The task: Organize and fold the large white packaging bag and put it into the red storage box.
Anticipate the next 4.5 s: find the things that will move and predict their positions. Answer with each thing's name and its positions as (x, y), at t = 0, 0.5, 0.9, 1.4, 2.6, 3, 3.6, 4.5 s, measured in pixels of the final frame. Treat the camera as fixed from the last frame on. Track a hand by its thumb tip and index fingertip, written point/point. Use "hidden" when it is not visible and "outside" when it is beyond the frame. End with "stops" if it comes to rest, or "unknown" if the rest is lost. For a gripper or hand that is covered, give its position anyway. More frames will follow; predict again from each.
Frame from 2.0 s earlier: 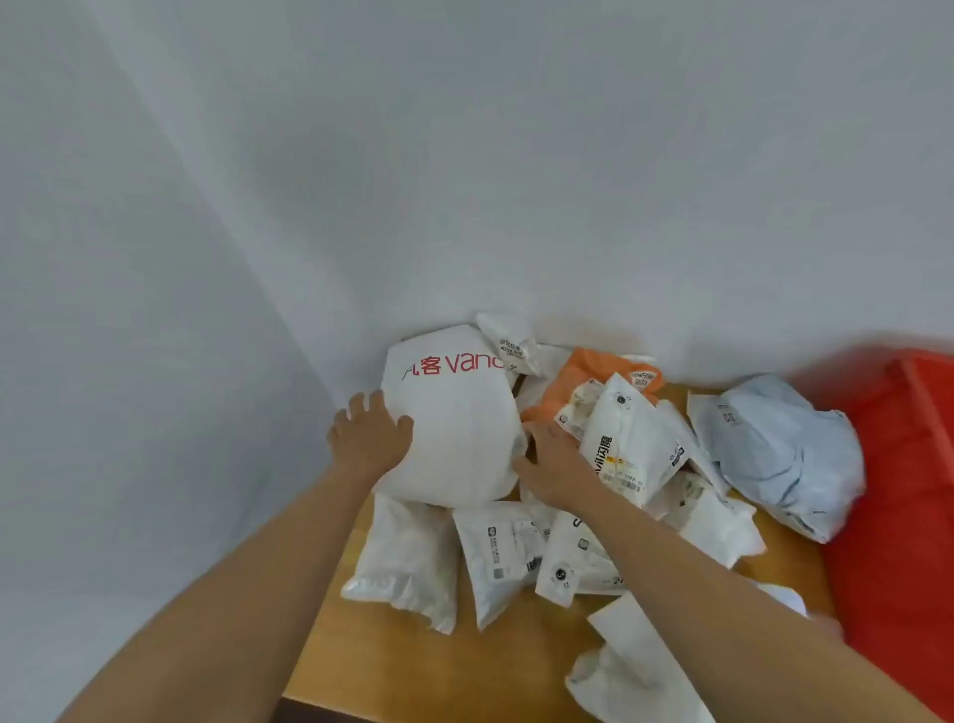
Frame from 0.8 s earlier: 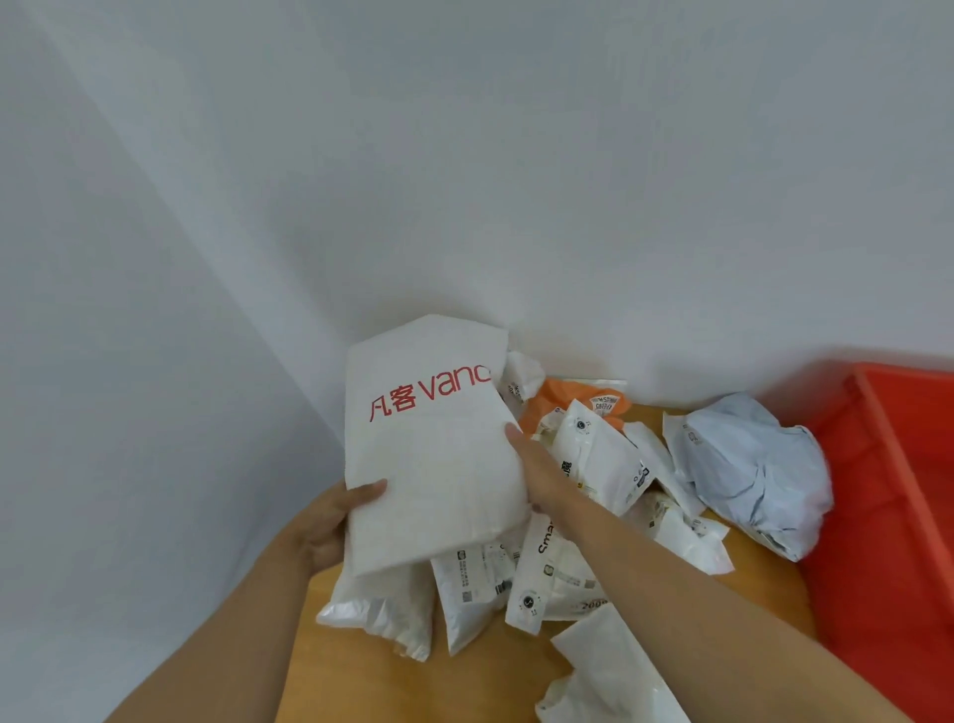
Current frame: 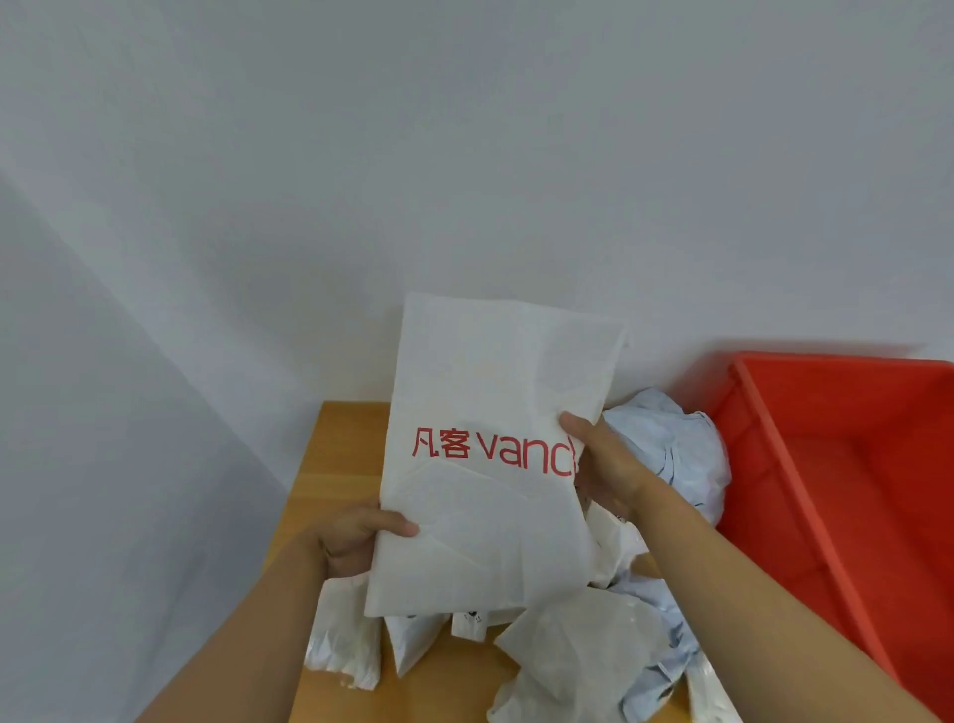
large white Vancl padded mailer: (492, 455) (511, 411) (538, 424) (559, 408) (515, 354) (438, 295) (439, 334) (520, 435)
crumpled plain white bag: (578, 656) (578, 656) (578, 656) (578, 656) (575, 688) (572, 519) (634, 377) (625, 454)
white SmartDevil printed bag: (519, 470) (519, 470) (519, 470) (519, 470) (519, 470) (540, 421) (577, 445) (577, 445)
left hand: (422, 536)/(444, 501) (403, 438)/(382, 435) (519, 563)/(504, 446) (519, 502)/(514, 439) (418, 396)/(424, 386) (333, 352)/(342, 338) (331, 406)/(349, 393) (428, 466)/(454, 455)
right hand: (549, 417)/(547, 403) (565, 392)/(565, 380) (621, 367)/(604, 371) (680, 343)/(642, 359) (574, 624)/(572, 593) (637, 465)/(629, 464) (675, 402)/(667, 405) (626, 461)/(626, 452)

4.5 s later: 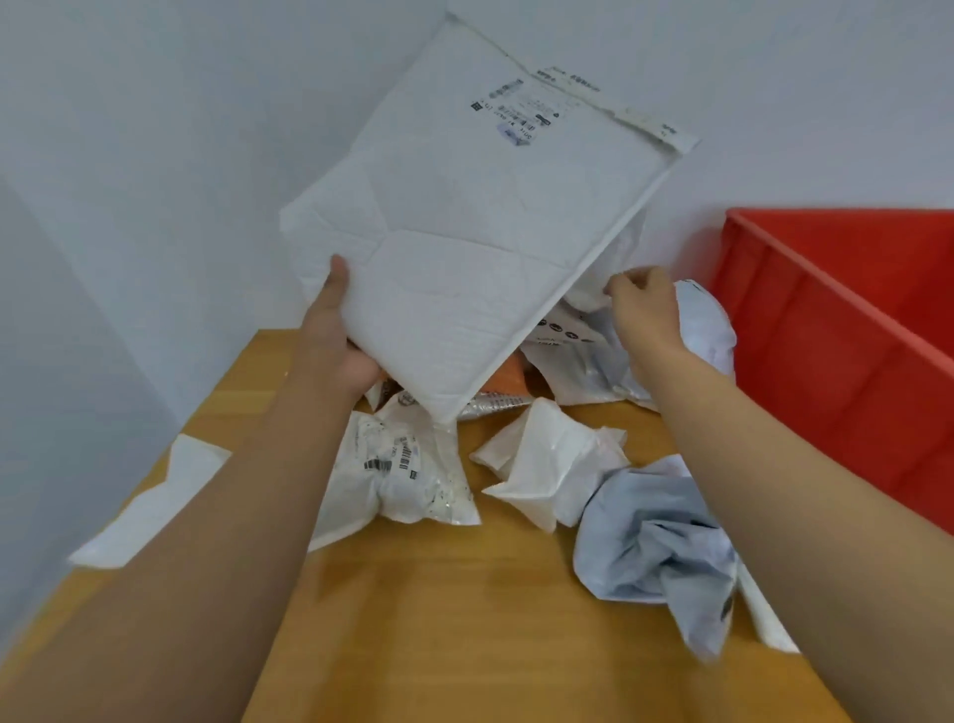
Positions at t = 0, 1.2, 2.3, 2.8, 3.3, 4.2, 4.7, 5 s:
large white Vancl padded mailer: (474, 224) (408, 246) (434, 292) (498, 329) (482, 393) (327, 444) (394, 372) (382, 506)
crumpled plain white bag: (611, 268) (568, 228) stops
small crumpled glossy white bag: (549, 462) (704, 207) (682, 246) stops
small crumpled blue-grey bag: (659, 544) (659, 544) (604, 468) (652, 506) stops
pinkish-white plastic packet: (765, 614) (765, 614) (765, 614) (741, 552) (718, 491) (736, 488) stops
left hand: (351, 256)/(391, 264) (274, 315)/(313, 310) (288, 348)/(330, 336) (362, 385)/(392, 370) (285, 437)/(332, 423) (122, 463)/(98, 451) (203, 358)/(223, 368) (159, 375)/(207, 405)
right hand: (614, 283)/(613, 281) (664, 279)/(705, 226) (594, 409)/(620, 367) (761, 593)/(742, 543) (746, 388)/(695, 415) (468, 414)/(500, 376) (513, 350)/(546, 319) (525, 425)/(551, 400)

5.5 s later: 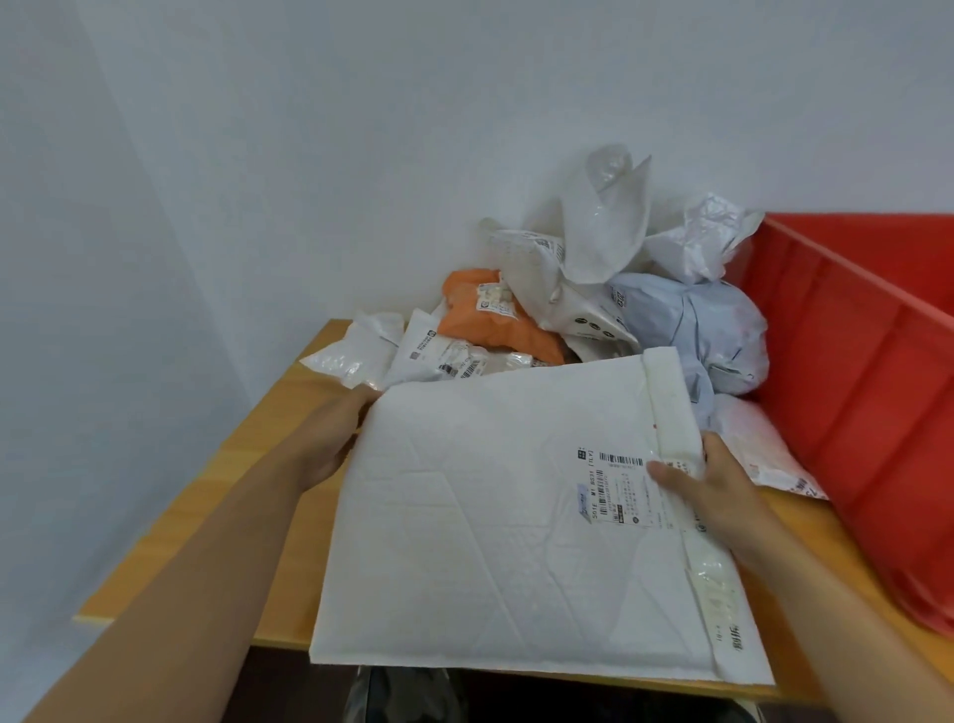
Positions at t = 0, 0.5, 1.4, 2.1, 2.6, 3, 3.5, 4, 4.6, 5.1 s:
large white Vancl padded mailer: (529, 529) (524, 535) (348, 227) (432, 353) (451, 346) (458, 357) (455, 354) (443, 370) (442, 392) (443, 394)
left hand: (381, 394)/(402, 412) (403, 409)/(406, 423) (189, 122)/(143, 90) (521, 401)/(489, 348) (472, 381)/(479, 405) (489, 388)/(490, 407) (492, 386)/(492, 403) (491, 387)/(492, 388) (339, 403)/(324, 417) (319, 397)/(328, 412)
right hand: (652, 461)/(667, 440) (646, 469)/(667, 450) (581, 359)/(593, 327) (518, 392)/(520, 360) (510, 392)/(503, 376) (518, 382)/(519, 389) (514, 374)/(522, 375) (511, 400)/(509, 410) (558, 417)/(552, 428) (591, 433)/(593, 455)

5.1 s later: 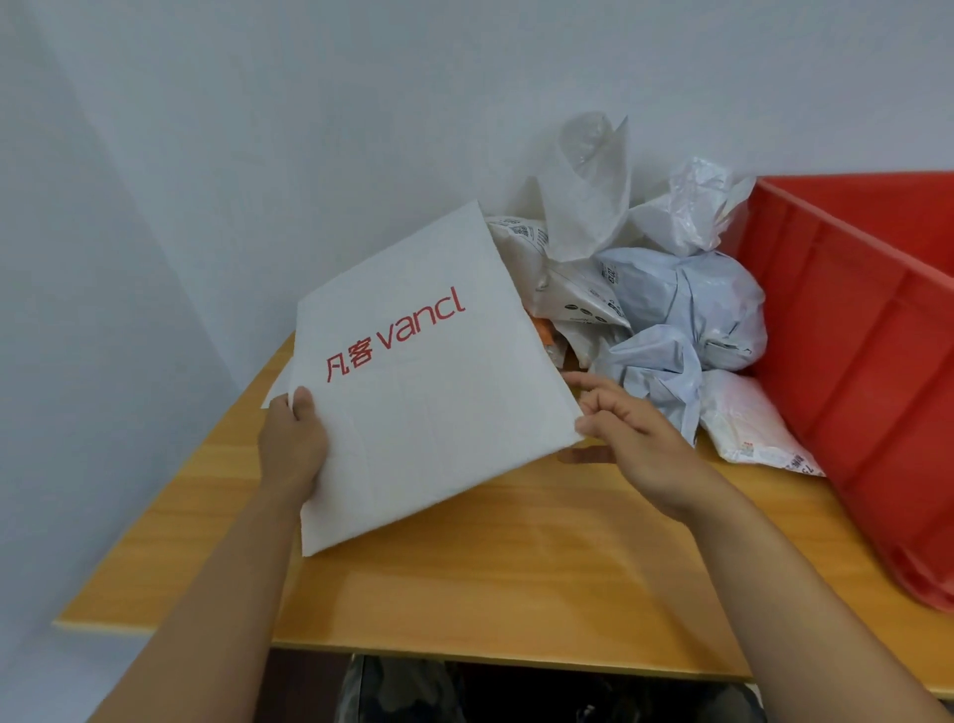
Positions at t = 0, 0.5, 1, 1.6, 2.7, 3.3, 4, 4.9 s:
large white Vancl padded mailer: (422, 380) (430, 290) (419, 384) (455, 564) (472, 543) (474, 539) (469, 543) (476, 550)
left hand: (295, 388)/(307, 403) (297, 306)/(293, 300) (364, 399)/(338, 390) (422, 622)/(414, 527) (401, 460)/(377, 430) (438, 504)/(426, 432) (411, 535)/(412, 441) (433, 624)/(427, 494)
right hand: (576, 416)/(578, 439) (542, 391)/(545, 356) (692, 316)/(657, 324) (567, 466)/(588, 417) (558, 438)/(575, 408) (495, 516)/(503, 421) (516, 534)/(516, 423) (524, 641)/(506, 488)

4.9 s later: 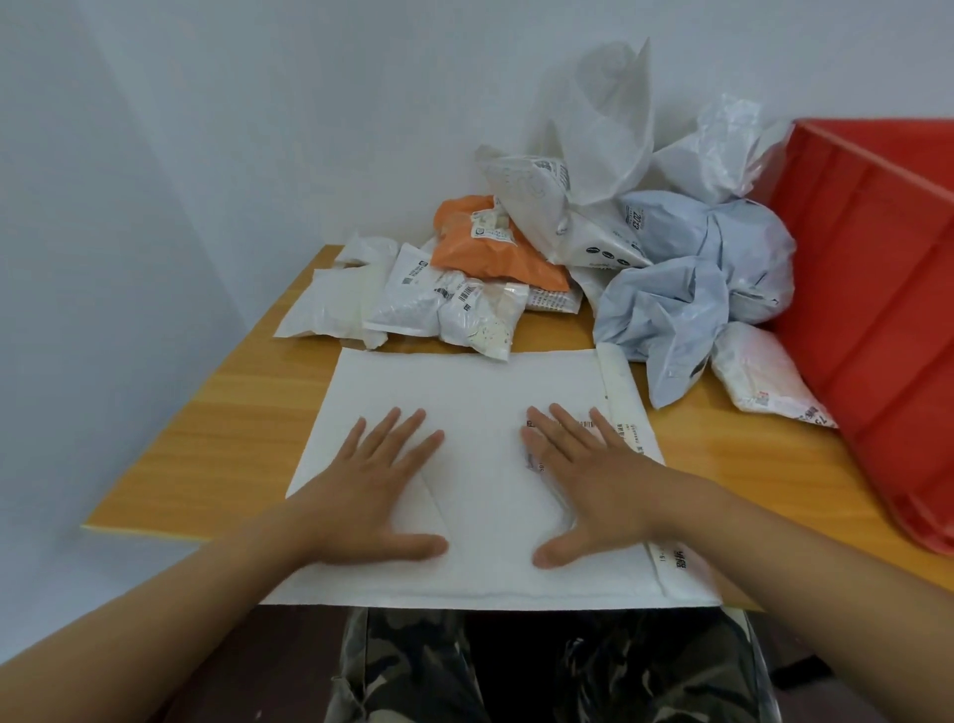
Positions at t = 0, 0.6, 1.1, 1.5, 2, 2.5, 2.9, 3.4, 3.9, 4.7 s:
large white Vancl padded mailer: (489, 477) (486, 475) (464, 454) (470, 452) (471, 460) (473, 467) (468, 468) (465, 459) stops
left hand: (447, 540)/(442, 424) (485, 550)/(473, 444) (456, 506)/(437, 430) (455, 421)/(434, 373) (435, 368)/(432, 347) (432, 370)/(435, 344) (403, 374)/(395, 342) (456, 401)/(451, 365) (429, 395)/(417, 370) (392, 458)/(378, 402)
right hand: (532, 560)/(519, 423) (498, 565)/(482, 447) (520, 506)/(517, 425) (492, 455)/(502, 392) (479, 379)/(469, 347) (468, 378)/(451, 349) (520, 384)/(528, 349) (469, 409)/(487, 360) (475, 426)/(498, 367) (540, 455)/(565, 391)

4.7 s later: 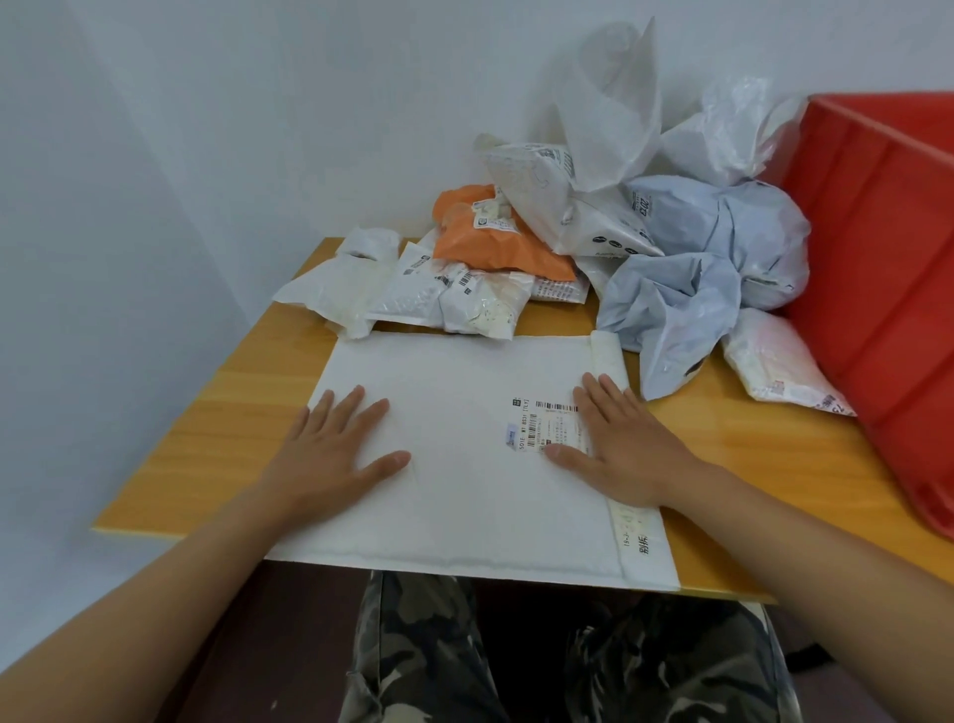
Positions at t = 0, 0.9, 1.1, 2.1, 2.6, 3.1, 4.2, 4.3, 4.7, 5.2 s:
large white Vancl padded mailer: (470, 450) (460, 447) (461, 448) (467, 453) (471, 333) (454, 525) (506, 491) stops
left hand: (401, 456)/(385, 398) (441, 489)/(433, 423) (431, 494)/(421, 428) (331, 524)/(378, 470) (212, 154)/(182, 91) (329, 377)/(344, 366) (474, 392)/(474, 363) (463, 388)/(461, 362) (449, 414)/(437, 373) (408, 398)/(423, 364)
right hand: (551, 449)/(575, 383) (493, 516)/(510, 433) (513, 523)/(532, 441) (629, 566)/(600, 477) (746, 114)/(747, 187) (582, 376)/(587, 356) (499, 400)/(497, 366) (512, 393)/(515, 360) (558, 409)/(559, 367) (442, 416)/(449, 363)

